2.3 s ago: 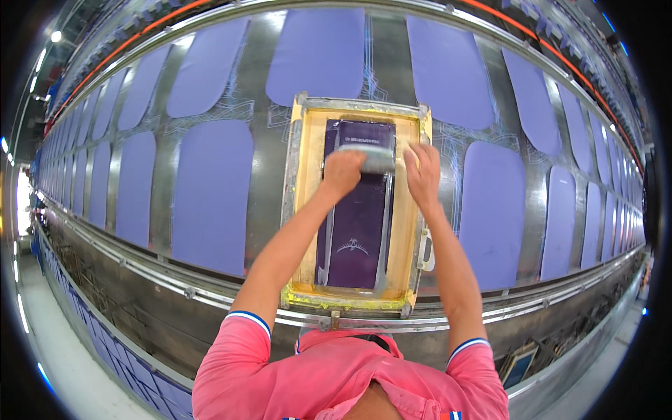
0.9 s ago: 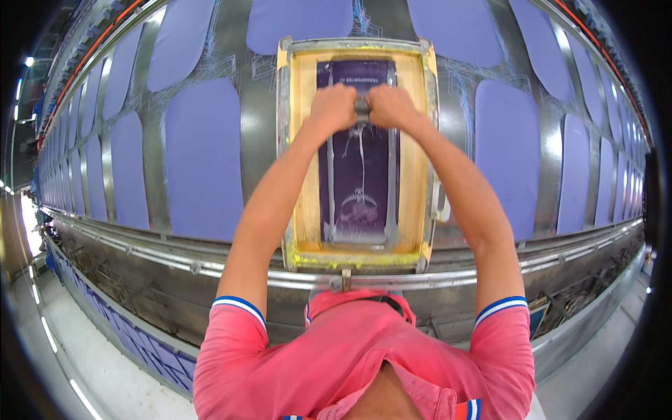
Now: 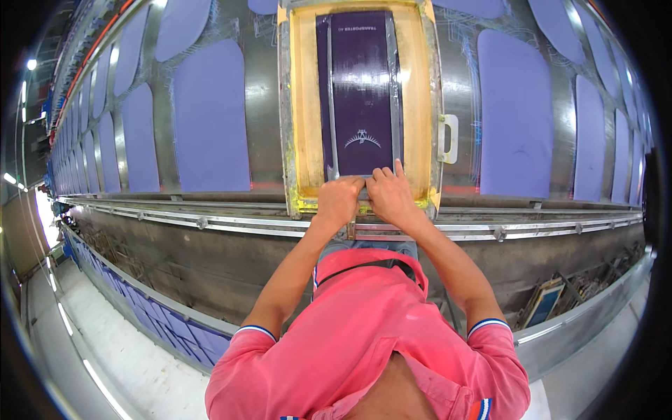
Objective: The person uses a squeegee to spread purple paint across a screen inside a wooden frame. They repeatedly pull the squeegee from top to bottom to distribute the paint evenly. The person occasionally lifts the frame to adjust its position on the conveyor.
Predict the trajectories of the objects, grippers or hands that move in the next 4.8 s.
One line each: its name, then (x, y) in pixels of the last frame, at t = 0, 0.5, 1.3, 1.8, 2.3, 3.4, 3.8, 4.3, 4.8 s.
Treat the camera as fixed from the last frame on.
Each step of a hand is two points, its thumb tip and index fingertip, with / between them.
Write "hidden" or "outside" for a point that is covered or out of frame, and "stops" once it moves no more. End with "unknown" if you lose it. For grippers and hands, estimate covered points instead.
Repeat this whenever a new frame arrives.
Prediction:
grey squeegee: (363, 183) (373, 176) (268, 175) (245, 131) (253, 3) (242, 81) (249, 8) (245, 170) (253, 178)
wooden screen printing frame: (361, 100) (361, 87) (266, 93) (251, 94) stops
left hand: (355, 191)/(361, 184) (358, 185)/(362, 176) (256, 181)/(258, 177) (236, 140)/(243, 132) (240, 8)/(248, 2) (232, 85)/(238, 80) (233, 16)/(245, 6) (236, 175)/(242, 167) (239, 182)/(250, 172)
right hand: (375, 187)/(374, 179) (458, 97)/(458, 106) (362, 90)/(360, 94) (337, 78)/(349, 75) (253, 9)/outside (253, 80)/(254, 80) (259, 8)/(264, 7) (254, 176)/(254, 169) (340, 79)/(350, 85)

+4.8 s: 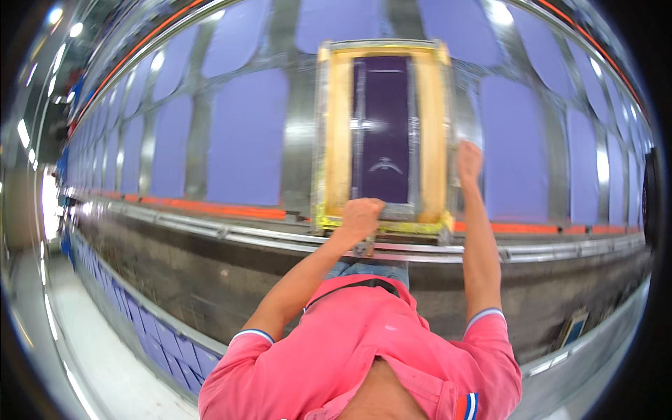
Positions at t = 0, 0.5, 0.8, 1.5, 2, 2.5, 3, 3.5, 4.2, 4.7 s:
grey squeegee: (386, 211) (281, 200) (264, 200) (273, 113) (283, 57) (264, 187) (275, 91) (279, 81) (270, 197) (228, 194)
wooden screen printing frame: (383, 134) (286, 123) (276, 127) (273, 131) (273, 131) (273, 131) (273, 131) (273, 131) (277, 131) (235, 123)
left hand: (372, 213)/(383, 205) (266, 204)/(276, 194) (247, 204)/(257, 196) (264, 119)/(269, 114) (270, 62)/(279, 57) (256, 187)/(260, 184) (264, 96)/(269, 92) (267, 87)/(275, 81) (255, 200)/(262, 195) (214, 197)/(223, 189)
right hand: (460, 139)/(461, 145) (355, 131)/(357, 135) (341, 133)/(344, 140) (297, 93)/(307, 86) (290, 61)/(293, 59) (274, 187)/(273, 184) (282, 93)/(284, 93) (287, 83)/(288, 82) (333, 136)/(347, 133) (284, 128)/(290, 131)

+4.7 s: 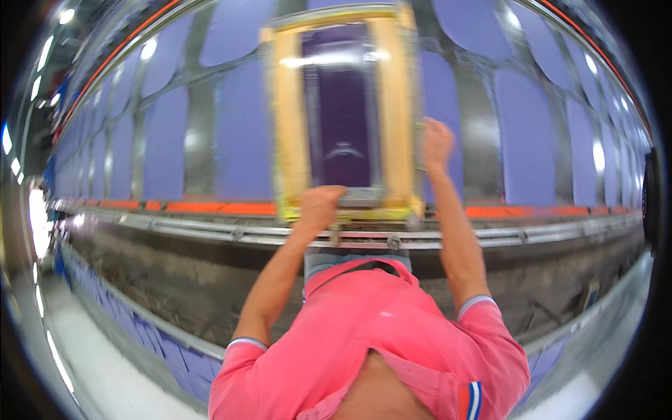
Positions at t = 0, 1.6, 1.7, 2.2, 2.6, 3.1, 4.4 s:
grey squeegee: (353, 196) (268, 50) (269, 52) (261, 195) (263, 123) (270, 65) (227, 190)
wooden screen printing frame: (344, 110) (273, 134) (273, 134) (273, 134) (273, 134) (273, 134) (222, 127)
left hand: (332, 202)/(343, 191) (258, 55)/(262, 53) (257, 54)/(259, 54) (254, 199)/(256, 194) (253, 129)/(258, 125) (256, 68)/(262, 64) (221, 196)/(223, 191)
right hand: (428, 121)/(427, 124) (278, 52)/(282, 51) (278, 51)/(284, 52) (272, 197)/(270, 193) (274, 126)/(275, 125) (278, 65)/(282, 66) (277, 119)/(282, 129)

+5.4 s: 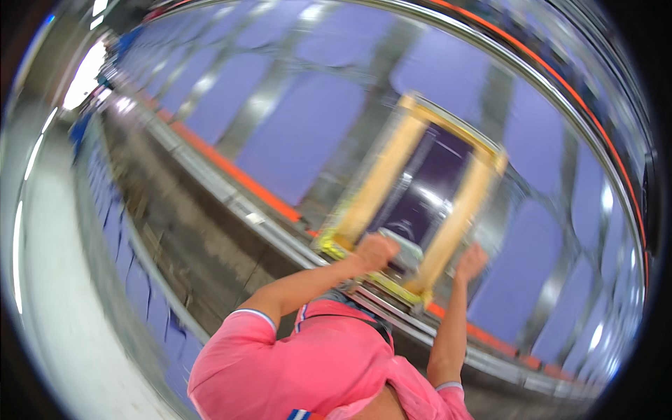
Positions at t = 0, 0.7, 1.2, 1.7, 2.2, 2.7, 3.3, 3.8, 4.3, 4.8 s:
grey squeegee: (399, 249) (464, 134) (390, 253) (443, 168) (447, 163) (384, 263) (371, 247) (303, 148) (354, 104) (265, 185)
wooden screen printing frame: (422, 194) (421, 200) (421, 200) (421, 200) (421, 200) (421, 200) (403, 174) (327, 140) (321, 145) (318, 142)
left hand: (388, 255)/(390, 253) (453, 130)/(457, 129) (381, 250)/(386, 249) (433, 165)/(437, 163) (436, 158)/(441, 158) (374, 262)/(384, 260) (353, 244)/(369, 239) (290, 145)/(303, 142) (344, 101)/(354, 102) (253, 182)/(263, 181)
right hand: (474, 246)/(476, 246) (471, 142)/(470, 140) (397, 260)/(398, 254) (451, 177)/(451, 177) (454, 170)/(453, 169) (398, 266)/(406, 252) (469, 221)/(466, 226) (372, 176)/(370, 182) (368, 182)/(368, 187) (373, 172)/(374, 177)

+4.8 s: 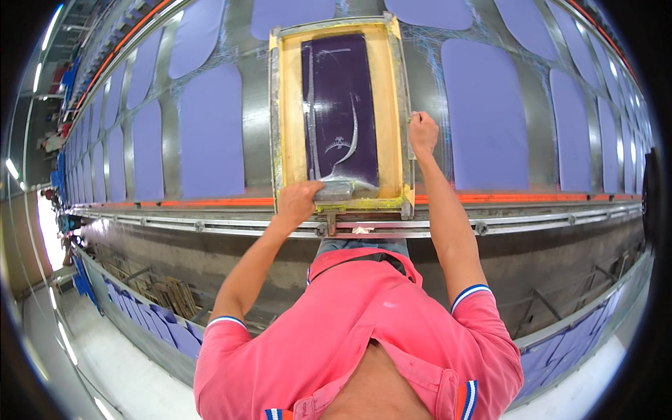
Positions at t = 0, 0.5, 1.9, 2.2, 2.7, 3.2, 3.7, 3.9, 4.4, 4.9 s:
grey squeegee: (329, 191) (335, 98) (338, 103) (338, 30) (341, 151) (347, 185) (260, 189) (237, 189) (233, 198) (235, 79)
wooden screen printing frame: (340, 115) (341, 115) (341, 115) (341, 115) (341, 115) (339, 112) (258, 117) (236, 124) (235, 131) (231, 130)
left hand: (314, 197)/(324, 188) (325, 110)/(332, 98) (326, 107)/(331, 105) (325, 35)/(332, 30) (331, 153)/(333, 151) (328, 189)/(339, 179) (244, 192)/(255, 182) (219, 196)/(228, 185) (224, 206)/(229, 195) (227, 84)/(232, 81)
right hand: (416, 112)/(416, 116) (401, 84)/(408, 78) (347, 102)/(350, 101) (348, 30)/(349, 30) (354, 149)/(350, 146) (411, 113)/(415, 121) (321, 115)/(325, 125) (290, 121)/(295, 130) (294, 120)/(302, 125) (225, 79)/(231, 68)

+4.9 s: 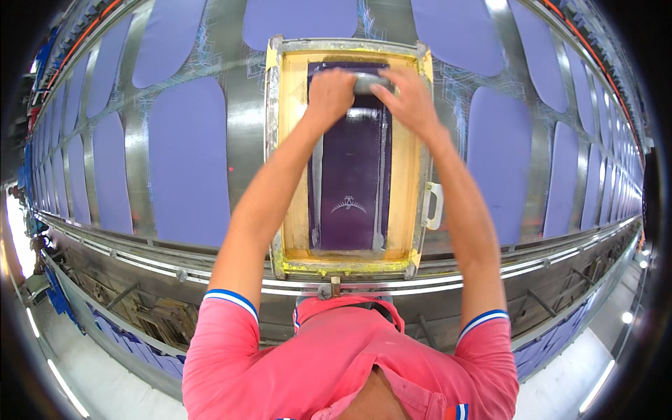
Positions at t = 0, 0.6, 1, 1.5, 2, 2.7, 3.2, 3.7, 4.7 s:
grey squeegee: (359, 84) (353, 131) (344, 242) (360, 48) (351, 177) (358, 243) (231, 239) (222, 254) (222, 58)
wooden screen printing frame: (350, 157) (350, 157) (350, 157) (350, 157) (350, 157) (350, 158) (224, 152) (226, 157) (227, 160)
left hand: (345, 87)/(351, 84) (335, 134)/(344, 127) (332, 245)/(338, 240) (341, 53)/(351, 47) (335, 181)/(341, 176) (338, 247)/(348, 236) (214, 246)/(224, 234) (209, 257)/(217, 248) (203, 67)/(218, 57)
right hand: (376, 89)/(382, 74) (370, 133)/(367, 130) (358, 244)/(355, 240) (375, 55)/(375, 53) (366, 177)/(363, 174) (445, 164)/(445, 171) (311, 163)/(315, 171) (298, 164)/(303, 172) (232, 63)/(235, 58)

